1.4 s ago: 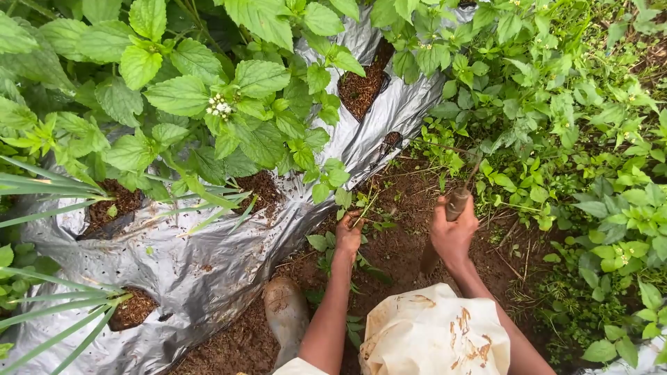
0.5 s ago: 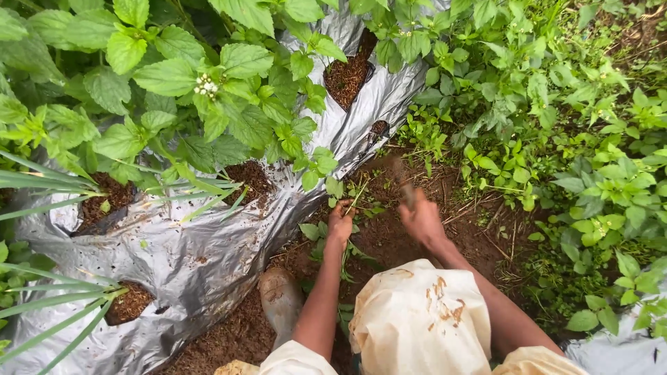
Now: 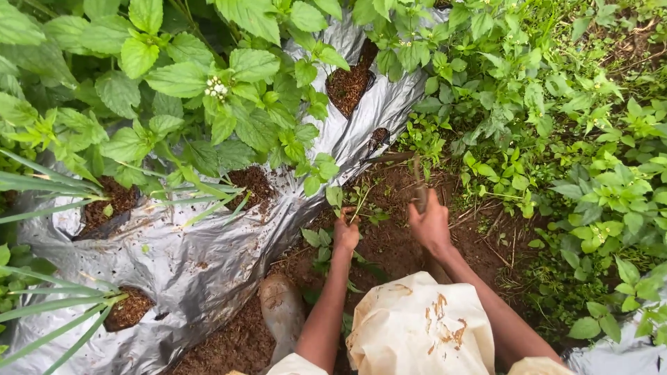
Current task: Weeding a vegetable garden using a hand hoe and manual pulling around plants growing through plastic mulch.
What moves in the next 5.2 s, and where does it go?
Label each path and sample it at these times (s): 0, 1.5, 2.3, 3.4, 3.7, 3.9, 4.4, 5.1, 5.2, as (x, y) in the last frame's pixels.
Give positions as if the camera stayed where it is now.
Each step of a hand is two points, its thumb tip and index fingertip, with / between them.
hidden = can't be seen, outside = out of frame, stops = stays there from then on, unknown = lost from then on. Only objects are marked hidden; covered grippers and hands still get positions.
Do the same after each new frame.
hand hoe with wooden handle: (420, 196) (427, 200) (422, 196) (468, 168) (420, 197) (472, 177) (466, 187) (414, 205) (424, 196)
right hand: (409, 212)/(413, 201) (412, 210)/(415, 208) (409, 210)/(415, 206) (446, 162)/(450, 165) (410, 212)/(420, 208) (448, 171)/(448, 176) (446, 177)/(447, 185) (408, 222)/(411, 219) (415, 209)/(417, 207)

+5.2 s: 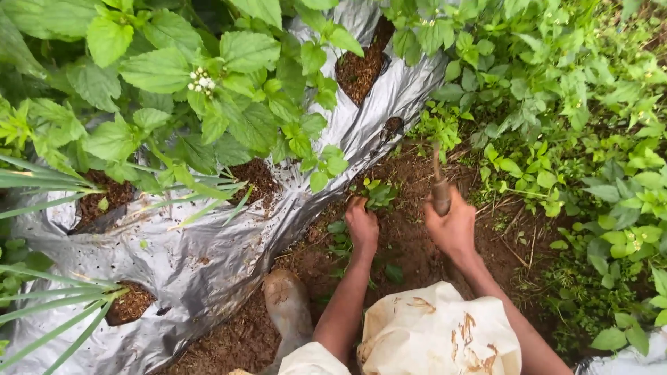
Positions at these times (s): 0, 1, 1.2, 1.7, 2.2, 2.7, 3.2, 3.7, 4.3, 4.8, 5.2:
hand hoe with wooden handle: (441, 196) (455, 217) (445, 224) (425, 240) (493, 241) (488, 239) (653, 165) (476, 210) (428, 226) (410, 228) (412, 227)
bunch of leafy green weeds: (363, 210) (335, 224) (340, 212) (331, 223) (341, 220) (353, 223) (359, 233) stops
left hand: (369, 216)/(368, 205) (357, 212)/(368, 189) (364, 205)/(374, 175) (370, 225)/(364, 189) (367, 209)/(391, 188) (364, 234)/(381, 223) (401, 207)/(409, 202) (384, 179)/(400, 166) (367, 191)/(361, 194) (356, 213)/(364, 204) (361, 201)/(363, 203)
right hand: (430, 209)/(433, 208) (435, 222)/(433, 227) (427, 229)/(428, 238) (406, 243)/(408, 253) (470, 239)/(473, 246) (468, 242)/(470, 253) (617, 187)/(625, 192) (450, 205)/(447, 217) (412, 221)/(408, 228) (396, 232)/(391, 239) (395, 230)/(394, 236)

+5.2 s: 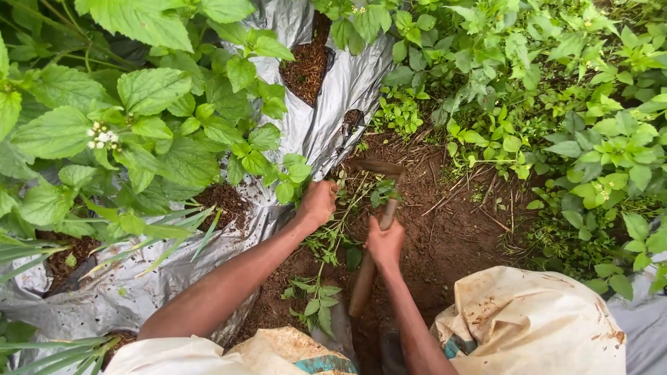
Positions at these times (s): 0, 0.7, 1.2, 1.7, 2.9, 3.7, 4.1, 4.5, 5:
hand hoe with wooden handle: (388, 215) (401, 216) (411, 212) (397, 221) (417, 221) (393, 232) (397, 232) (375, 243) (375, 245)
bunch of leafy green weeds: (333, 233) (333, 233) (338, 233) (329, 234) (336, 217) (352, 202) (353, 200) (347, 200) (351, 203)
left hand: (335, 199)/(338, 200) (336, 200)/(337, 207) (343, 225)/(342, 210) (328, 219)/(337, 198) (348, 200)/(357, 202) (334, 205)/(350, 175) (333, 197)/(339, 173) (327, 191)/(335, 176) (326, 188)/(344, 168)
right hand: (372, 221)/(372, 227) (390, 209)/(386, 213) (395, 204)/(394, 213) (378, 222)/(378, 230) (396, 216)/(401, 223) (374, 231)/(376, 235) (378, 229)/(379, 234) (356, 243)/(357, 247) (354, 243)/(356, 247)

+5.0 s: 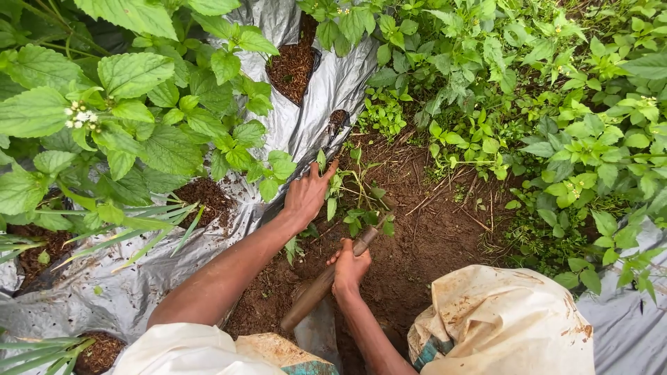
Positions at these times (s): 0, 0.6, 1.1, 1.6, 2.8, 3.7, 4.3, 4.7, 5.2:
hand hoe with wooden handle: (363, 243) (391, 232) (384, 233) (380, 236) (406, 235) (379, 252) (352, 255) (360, 258) (386, 215)
bunch of leafy green weeds: (340, 199) (347, 203) (351, 201) (353, 194) (350, 206) (341, 202) (337, 204) (339, 200) (336, 198)
left hand: (315, 185)/(333, 166) (327, 193)/(320, 194) (333, 201)/(360, 174) (369, 210)/(354, 174) (342, 191)/(366, 189) (337, 211)/(366, 193) (339, 213)/(341, 179) (339, 226)/(343, 186) (336, 217)/(344, 197)
right hand: (342, 241)/(344, 245) (373, 229)/(376, 232) (366, 230)/(367, 236) (363, 235)/(361, 239) (390, 226)/(391, 231) (362, 243)/(364, 248) (333, 248)/(335, 253) (342, 251)/(344, 256) (374, 220)/(372, 225)

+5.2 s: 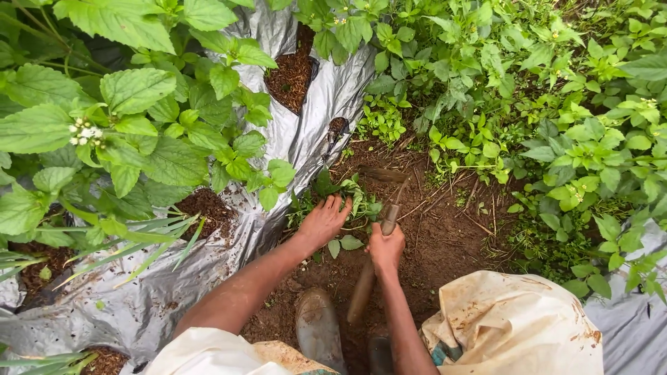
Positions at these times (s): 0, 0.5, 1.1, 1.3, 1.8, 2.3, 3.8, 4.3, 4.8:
hand hoe with wooden handle: (389, 221) (382, 222) (363, 258) (365, 256) (385, 246) (390, 241) (384, 250) (411, 256) (415, 259)
bunch of leafy green weeds: (338, 204) (337, 207) (346, 204) (350, 191) (357, 189) (356, 183) (351, 189) (347, 194) (347, 194)
left hand: (339, 223)/(346, 203) (338, 225)/(346, 208) (325, 215)/(338, 200) (322, 200)/(336, 186) (346, 215)/(352, 178) (355, 211)/(355, 189) (338, 201)/(360, 175) (373, 249)/(394, 242) (363, 231)/(358, 233)
right hand: (377, 227)/(375, 231) (368, 225)/(366, 232) (345, 252)/(347, 259) (347, 250)/(351, 257) (366, 239)/(367, 245) (371, 234)/(373, 239) (367, 242)/(367, 250) (399, 243)/(398, 249) (401, 245)/(401, 253)

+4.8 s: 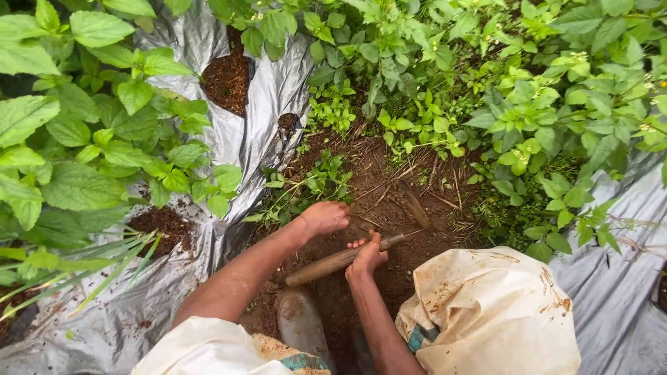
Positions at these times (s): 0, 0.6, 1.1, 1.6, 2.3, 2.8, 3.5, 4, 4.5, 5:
hand hoe with wooden handle: (387, 243) (371, 240) (350, 247) (341, 251) (352, 244) (354, 239) (355, 239) (357, 237) (355, 238) (342, 243)
bunch of leafy green weeds: (311, 186) (311, 186) (308, 182) (305, 177) (307, 173) (303, 183) stops
left hand: (336, 222)/(333, 225) (314, 235)/(333, 229) (289, 225)/(294, 214) (304, 219)/(293, 210) (304, 205)/(304, 204) (283, 252)/(296, 235) (268, 232)/(261, 228) (259, 222)/(275, 214) (282, 211)/(287, 207) (305, 207)/(327, 183)
right hand: (371, 230)/(373, 239) (353, 232)/(353, 238) (331, 244)/(332, 252) (323, 251)/(324, 256) (333, 241)/(335, 246) (337, 233)/(338, 238) (338, 234)/(339, 240) (339, 232)/(341, 239) (337, 233)/(339, 239) (323, 238)/(325, 245)

